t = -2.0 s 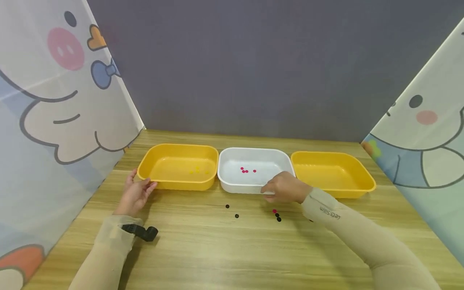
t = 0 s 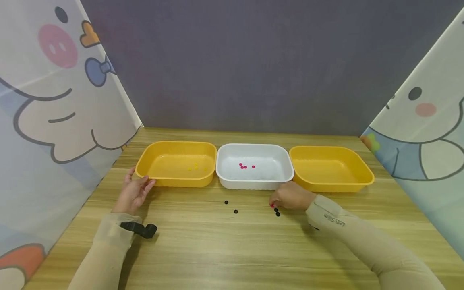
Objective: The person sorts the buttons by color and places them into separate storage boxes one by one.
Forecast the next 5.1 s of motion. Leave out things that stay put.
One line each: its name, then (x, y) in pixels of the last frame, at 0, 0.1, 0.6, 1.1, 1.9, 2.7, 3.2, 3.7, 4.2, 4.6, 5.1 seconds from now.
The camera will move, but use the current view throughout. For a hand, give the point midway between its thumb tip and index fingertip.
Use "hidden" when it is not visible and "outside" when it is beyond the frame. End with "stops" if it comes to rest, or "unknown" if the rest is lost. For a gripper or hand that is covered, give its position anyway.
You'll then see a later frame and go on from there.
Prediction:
pink button: (273, 205) (273, 205) (271, 206) (270, 208) (269, 202) (273, 169) (268, 153) (262, 149) (261, 153) (260, 156) (260, 168)
right hand: (275, 211) (274, 211) (274, 211) (272, 212) (272, 207) (275, 173) (271, 155) (264, 150) (263, 154) (263, 156) (264, 161)

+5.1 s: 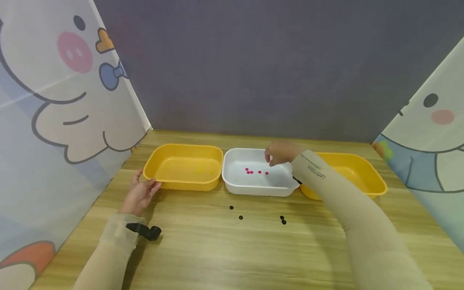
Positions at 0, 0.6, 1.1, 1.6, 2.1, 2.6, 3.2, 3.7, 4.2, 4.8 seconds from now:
black button: (283, 222) (283, 222) (283, 222) (283, 222) (284, 222) (284, 221) (284, 221) (283, 212) (280, 206) (279, 192)
right hand: (271, 166) (274, 196) (287, 227) (286, 226) (287, 227) (289, 227) (290, 227) (286, 217) (283, 213) (282, 197)

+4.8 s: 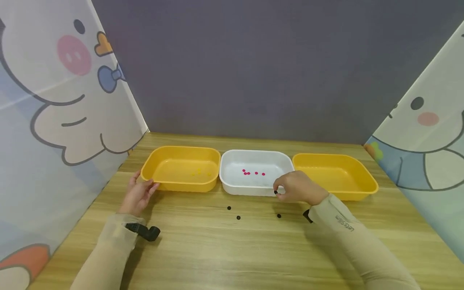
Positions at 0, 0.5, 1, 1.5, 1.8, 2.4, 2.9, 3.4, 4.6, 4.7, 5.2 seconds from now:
black button: (276, 192) (276, 184) (284, 175) (307, 166) (317, 161) (322, 161) (311, 177) stops
right hand: (279, 196) (280, 188) (288, 180) (310, 171) (321, 166) (327, 164) (325, 166) (312, 176) (285, 215) (284, 217) (285, 221)

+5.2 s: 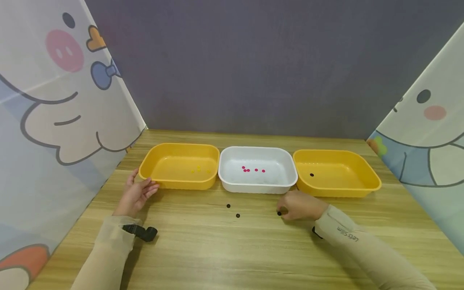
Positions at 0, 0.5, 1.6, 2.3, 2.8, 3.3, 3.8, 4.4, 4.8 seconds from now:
black button: (279, 213) (279, 213) (285, 202) (297, 191) (306, 184) (316, 176) (321, 163) (321, 157) (319, 157)
right hand: (286, 219) (286, 218) (292, 207) (304, 196) (311, 189) (321, 180) (326, 166) (330, 159) (328, 159)

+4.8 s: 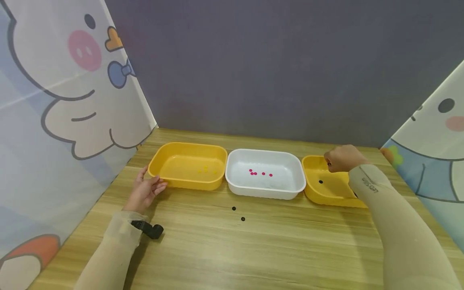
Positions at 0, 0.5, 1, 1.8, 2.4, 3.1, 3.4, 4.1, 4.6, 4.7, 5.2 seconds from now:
black button: (329, 164) (324, 177) stops
black button: (243, 219) (243, 219) (243, 219) (243, 219) (243, 219) (243, 219) (243, 219) (243, 219) (240, 213) (239, 212) (249, 205)
right hand: (339, 166) (327, 167) (307, 176) (272, 203) (252, 217) (246, 223) (246, 223) (247, 222) (240, 219) (239, 218) (250, 209)

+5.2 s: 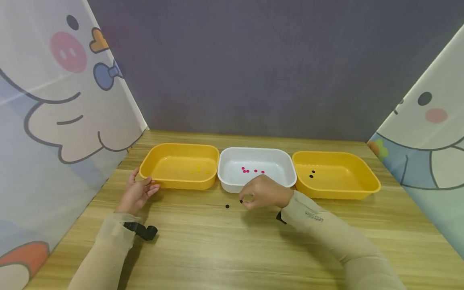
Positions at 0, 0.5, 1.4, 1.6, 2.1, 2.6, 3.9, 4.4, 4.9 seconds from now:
black button: (241, 201) (256, 194) (297, 178) (305, 173) (320, 159) (326, 150) (312, 170) stops
right hand: (242, 206) (259, 198) (302, 183) (310, 177) (326, 163) (331, 155) (330, 160) (315, 164) (289, 179)

